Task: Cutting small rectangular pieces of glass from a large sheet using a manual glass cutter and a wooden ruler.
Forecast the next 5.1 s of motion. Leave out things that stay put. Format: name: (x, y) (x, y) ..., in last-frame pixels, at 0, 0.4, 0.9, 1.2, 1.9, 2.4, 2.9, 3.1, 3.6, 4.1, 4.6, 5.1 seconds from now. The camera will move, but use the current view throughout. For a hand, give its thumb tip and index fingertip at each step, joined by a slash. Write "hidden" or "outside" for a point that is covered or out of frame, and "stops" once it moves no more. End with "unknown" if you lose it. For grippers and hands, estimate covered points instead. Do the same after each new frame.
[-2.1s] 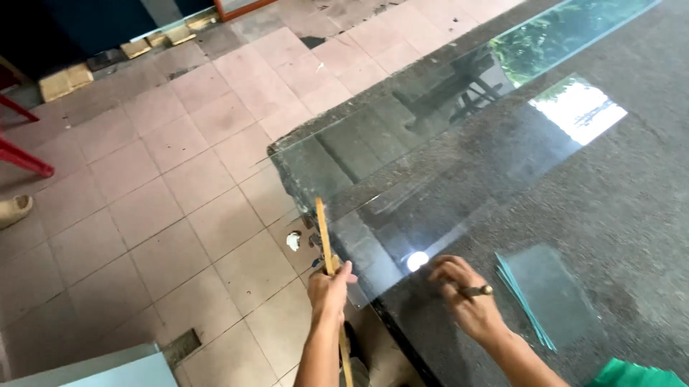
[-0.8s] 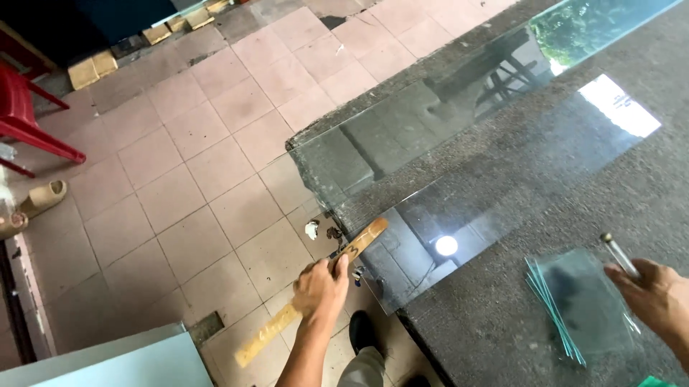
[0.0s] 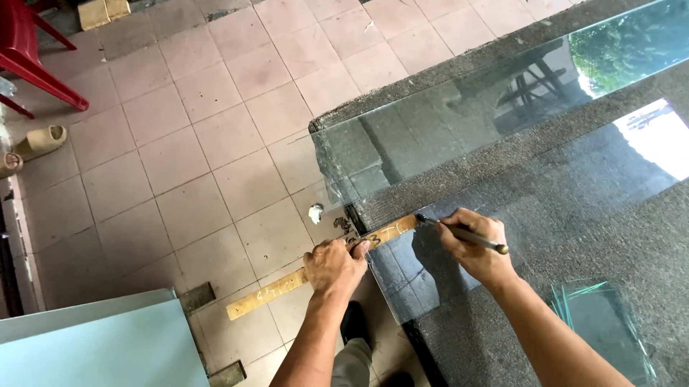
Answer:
wooden ruler: (322, 267) (323, 269) (329, 285) (342, 323) (368, 311) (316, 328) (385, 286) (383, 275) (350, 272) (314, 266) stops
brass-tipped glass cutter: (463, 233) (457, 234) (467, 257) (490, 301) (514, 284) (476, 318) (684, 350) (660, 327) (520, 279) (504, 249) (445, 234) (441, 236)
clear glass sheet: (533, 210) (533, 210) (533, 210) (533, 210) (536, 221) (548, 241) (538, 238) (538, 238) (524, 231) (514, 237) stops
small glass rectangle: hidden hidden hidden hidden hidden (356, 307) (634, 362) (611, 347) (600, 339) stops
left hand: (366, 242)/(345, 259) (367, 245)/(347, 261) (374, 262)/(356, 274) (390, 299)/(371, 311) (388, 279)/(377, 281) (337, 323)/(333, 331) (407, 272)/(390, 277) (404, 266)/(384, 268) (371, 270)/(350, 270) (354, 243)/(336, 254) stops
right hand: (441, 226)/(444, 225) (434, 228)/(445, 232) (443, 251)/(453, 252) (464, 292)/(475, 294) (523, 296)/(510, 263) (483, 330)/(464, 298) (640, 339)/(644, 348) (632, 333)/(640, 329) (507, 285)/(514, 274) (480, 237)/(471, 250) (420, 227)/(426, 232) (419, 230)/(428, 233)

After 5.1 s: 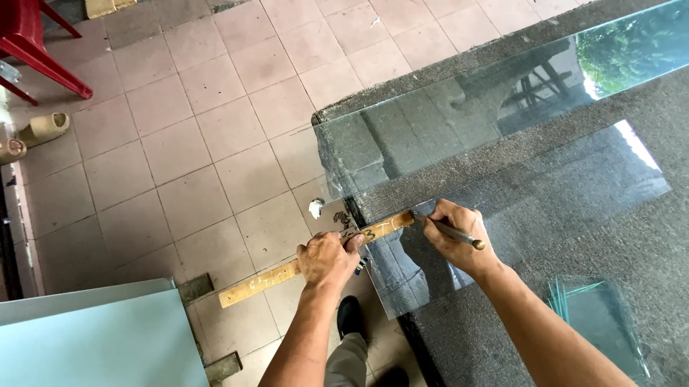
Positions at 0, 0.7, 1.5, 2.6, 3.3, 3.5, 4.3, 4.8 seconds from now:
wooden ruler: (317, 259) (321, 259) (353, 344) (356, 301) (365, 275) (342, 272) (306, 271) (305, 251)
brass-tipped glass cutter: (449, 230) (452, 231) (501, 324) (479, 294) (538, 285) (502, 262) (536, 256) (461, 232)
clear glass sheet: (517, 218) (517, 218) (517, 218) (517, 218) (517, 218) (498, 234) (482, 224) (482, 224)
small glass rectangle: hidden hidden hidden (418, 307) (579, 342) (595, 326) stops
left hand: (360, 238)/(342, 249) (365, 239)/(345, 255) (399, 320)/(375, 328) (380, 300)/(374, 304) (387, 259)/(373, 255) (367, 265)/(354, 268) (341, 243)/(326, 258) (352, 230)/(333, 241)
right hand: (427, 223)/(436, 227) (431, 225)/(441, 228) (474, 312)/(487, 316) (468, 315)/(458, 303) (527, 297)/(523, 296) (485, 272)/(491, 281) (520, 233)/(501, 256) (434, 220)/(437, 228)

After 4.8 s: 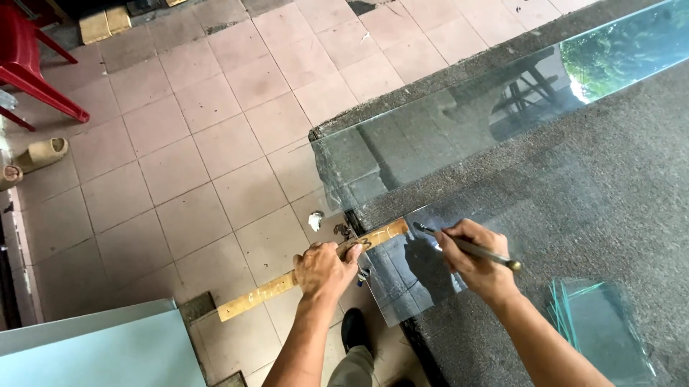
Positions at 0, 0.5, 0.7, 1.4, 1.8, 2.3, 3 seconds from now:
wooden ruler: (312, 270) (314, 270) (314, 270) (316, 271) (327, 300) (357, 360) (297, 312)
brass-tipped glass cutter: (468, 246) (447, 238) (445, 237) (446, 240) (466, 272) (499, 333) (469, 306)
left hand: (358, 247)/(339, 259) (359, 246)/(339, 261) (360, 247)/(340, 262) (363, 252)/(345, 263) (377, 281)/(357, 297) (407, 337)/(379, 339) (320, 301)/(319, 308)
right hand: (441, 235)/(444, 242) (419, 228)/(429, 234) (420, 228)/(431, 234) (424, 233)/(434, 236) (439, 264)/(453, 265) (471, 319)/(481, 321) (459, 299)/(445, 267)

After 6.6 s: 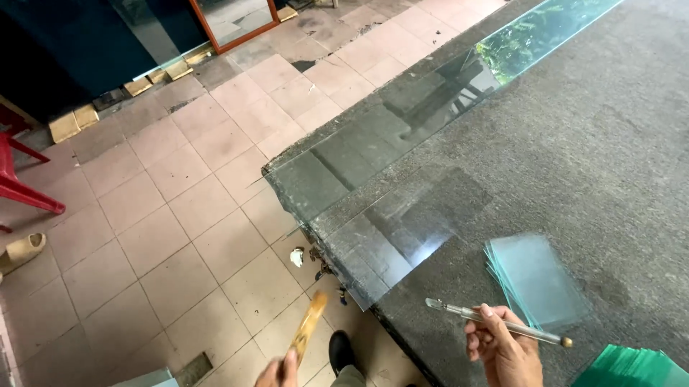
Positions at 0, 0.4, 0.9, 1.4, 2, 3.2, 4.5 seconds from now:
wooden ruler: hidden (307, 300) (298, 277) (299, 276) (294, 276) (347, 321) (355, 276)
brass-tipped glass cutter: (498, 322) (508, 345) (437, 242) (405, 217) (399, 219) (481, 276) (611, 280)
right hand: (486, 307)/(477, 311) (488, 333)/(494, 332) (413, 240)/(421, 243) (381, 217)/(391, 220) (381, 221)/(389, 219) (456, 276)/(449, 272) (588, 293)/(600, 296)

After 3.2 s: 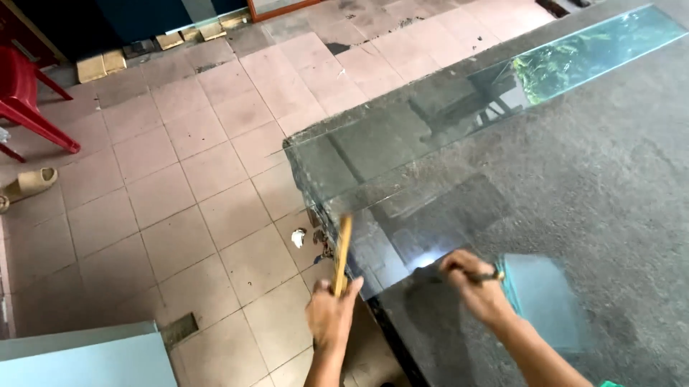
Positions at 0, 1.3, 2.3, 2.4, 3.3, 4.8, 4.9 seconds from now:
wooden ruler: (336, 301) (351, 259) (287, 250) (289, 250) (290, 249) (321, 322) (328, 333)
brass-tipped glass cutter: (477, 277) (604, 303) (457, 215) (465, 203) (407, 213) (449, 291) (449, 290)
clear glass sheet: (420, 228) (418, 235) (396, 241) (394, 234) stops
small glass rectangle: hidden (552, 317) (541, 301) stops
left hand: (364, 282)/(339, 291) (373, 248)/(351, 253) (325, 230)/(310, 243) (326, 228)/(311, 243) (329, 230)/(314, 243) (365, 301)/(344, 314) (371, 307)/(344, 313)
right hand: (452, 273)/(446, 269) (578, 312)/(590, 318) (442, 224)/(463, 218) (447, 205)/(449, 215) (383, 207)/(392, 214) (427, 285)/(435, 285) (428, 289)/(435, 286)

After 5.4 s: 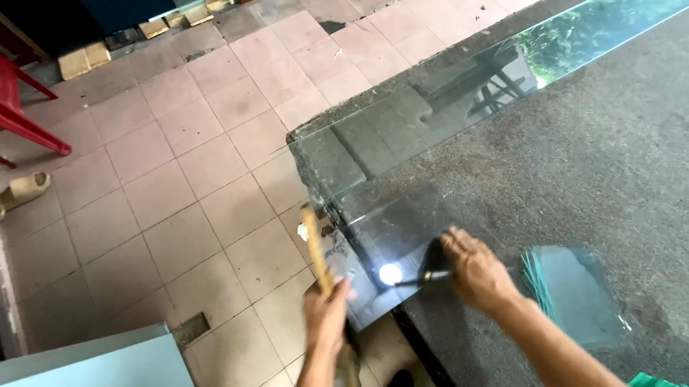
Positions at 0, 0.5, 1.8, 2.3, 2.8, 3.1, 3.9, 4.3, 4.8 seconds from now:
wooden ruler: (328, 292) (313, 300) (363, 260) (346, 261) (327, 263) (317, 264) stops
brass-tipped glass cutter: (444, 275) (429, 267) (451, 231) (448, 236) (446, 240) (440, 235) (458, 200) (439, 209) (435, 216)
clear glass sheet: (393, 256) (403, 230) (408, 244) (409, 248) (411, 251) (403, 251) stops
small glass rectangle: hidden (336, 273) (575, 286) stops
left hand: (349, 275)/(343, 272) (331, 291)/(331, 295) (385, 252)/(368, 254) unknown
right hand: (466, 265)/(448, 230) (446, 277)/(433, 244) (445, 246)/(462, 225) (481, 252)/(492, 242) (446, 257)/(455, 242) (435, 253)/(450, 239) (429, 192)/(430, 208) (413, 208)/(420, 212) (413, 214)/(423, 217)

